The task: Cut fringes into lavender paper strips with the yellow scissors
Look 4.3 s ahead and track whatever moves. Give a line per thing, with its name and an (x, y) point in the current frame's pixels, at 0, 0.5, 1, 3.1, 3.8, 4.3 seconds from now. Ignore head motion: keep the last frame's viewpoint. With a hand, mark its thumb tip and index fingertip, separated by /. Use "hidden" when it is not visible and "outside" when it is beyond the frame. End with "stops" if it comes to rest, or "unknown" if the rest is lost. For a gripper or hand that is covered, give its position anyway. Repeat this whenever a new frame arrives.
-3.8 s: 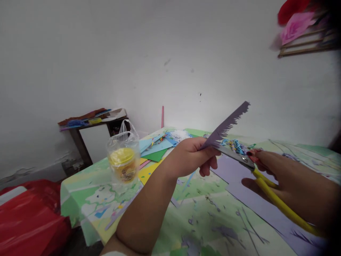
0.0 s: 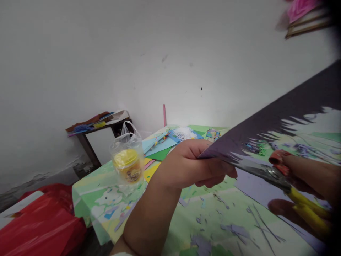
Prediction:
fringed lavender paper strip: (266, 119) (267, 125) (268, 116) (258, 134) (259, 127) (270, 145)
left hand: (235, 166)/(234, 177) (239, 158)/(241, 168) (230, 149)/(222, 170) (237, 157)/(234, 170) (237, 147)/(225, 174) (238, 160)/(231, 185)

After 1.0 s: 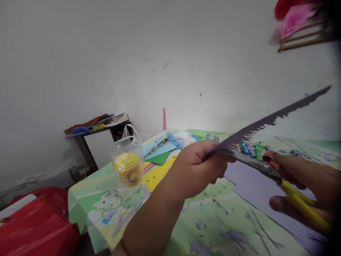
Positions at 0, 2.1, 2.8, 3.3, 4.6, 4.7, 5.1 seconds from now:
fringed lavender paper strip: (261, 124) (252, 141) (253, 134) (263, 150) (262, 147) stops
yellow and red handled scissors: (281, 182) hidden hidden hidden (271, 193) stops
left hand: (228, 154)/(221, 173) (234, 161)/(231, 173) (234, 152)/(223, 177) (235, 164)/(229, 187) (235, 169)/(236, 184) (236, 169)/(234, 183) (234, 174)/(232, 187)

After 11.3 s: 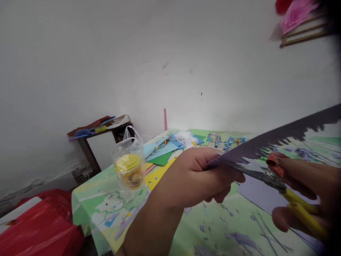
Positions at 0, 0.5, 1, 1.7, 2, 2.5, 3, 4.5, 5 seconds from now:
fringed lavender paper strip: (264, 142) (268, 142) (265, 137) (248, 119) (270, 138) (270, 144) (264, 135) (268, 126) (234, 133)
yellow and red handled scissors: (285, 192) (285, 191) (284, 193) (282, 184) (283, 188) (284, 193) (272, 190) hidden (230, 190)
left hand: (237, 172)/(242, 184) (242, 176)/(244, 186) (237, 167)/(230, 190) (225, 154)/(231, 165) (236, 164)/(232, 181) (238, 166)/(230, 192) (232, 164)/(221, 185) (231, 153)/(224, 177) (212, 154)/(204, 166)
right hand: (266, 201)/(270, 179) (264, 201)/(270, 181) (262, 205)/(256, 176) (264, 194)/(260, 168) (264, 203)/(261, 180) (267, 207)/(260, 179) (254, 194)/(251, 177) unknown

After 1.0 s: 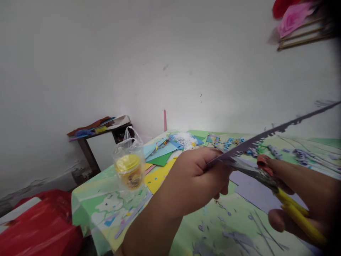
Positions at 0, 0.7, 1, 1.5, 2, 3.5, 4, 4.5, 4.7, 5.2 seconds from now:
fringed lavender paper strip: (258, 138) (243, 121) (264, 139) (263, 145) (257, 136) (260, 127) (231, 135) (231, 140) (233, 142) (242, 146)
yellow and red handled scissors: (278, 192) (277, 183) (278, 187) (279, 192) (268, 189) hidden (227, 189) (226, 190) stops
left hand: (232, 167)/(226, 188) (221, 154)/(227, 165) (232, 163)/(228, 180) (233, 165)/(226, 190) (228, 164)/(218, 183) (226, 153)/(220, 176) (210, 154)/(202, 166) (211, 154)/(201, 163) (211, 156)/(202, 164) (218, 158)/(208, 166)
right hand: (258, 203)/(252, 176) (260, 193)/(256, 168) (259, 201)/(258, 180) (262, 205)/(256, 179) (251, 193)/(247, 177) unknown

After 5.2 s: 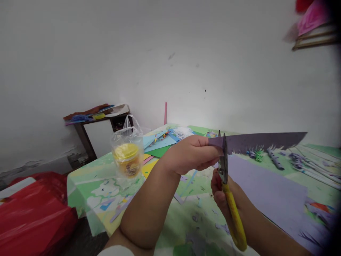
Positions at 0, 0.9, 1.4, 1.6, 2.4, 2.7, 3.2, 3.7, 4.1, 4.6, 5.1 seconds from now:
fringed lavender paper strip: (253, 142) (244, 136) (231, 132) (229, 133) (228, 135) (230, 135) (245, 132) (260, 134) (257, 116) (255, 131) (256, 136)
yellow and red handled scissors: (226, 187) (224, 188) (224, 186) (225, 185) (226, 182) (226, 182) (229, 183) (235, 187) (242, 183) (246, 184) (246, 185)
left hand: (224, 153)/(212, 160) (213, 150)/(206, 163) (217, 145)/(206, 158) (216, 145)/(205, 158) (213, 147)/(203, 158) (215, 147)/(205, 158) (225, 147)/(206, 161) (223, 151)/(208, 168) (223, 142)/(210, 160) (219, 146)/(213, 161) (218, 150)/(212, 164)
right hand: (212, 188)/(213, 192) (212, 196)/(204, 182) unknown

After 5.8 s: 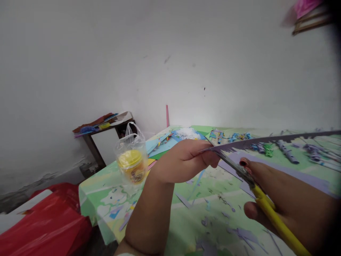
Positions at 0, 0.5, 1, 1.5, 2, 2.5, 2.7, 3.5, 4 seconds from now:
fringed lavender paper strip: (261, 141) (259, 140) (257, 141) (253, 118) (240, 124) (228, 130) (228, 130) (235, 128) (251, 130)
yellow and red handled scissors: (255, 188) (254, 188) (256, 185) (256, 174) (249, 177) (243, 180) (242, 180) (241, 180) (240, 183)
left hand: (214, 154)/(210, 169) (214, 155)/(210, 169) (220, 160)/(210, 176) (224, 146)/(212, 161) (216, 147)/(209, 158) (211, 148)/(207, 159) (213, 147)/(209, 158) (212, 148)/(210, 158) (215, 153)/(209, 164)
right hand: (234, 199)/(237, 182) (234, 196)/(241, 184) (233, 190)/(239, 176) (240, 183)/(244, 180) unknown

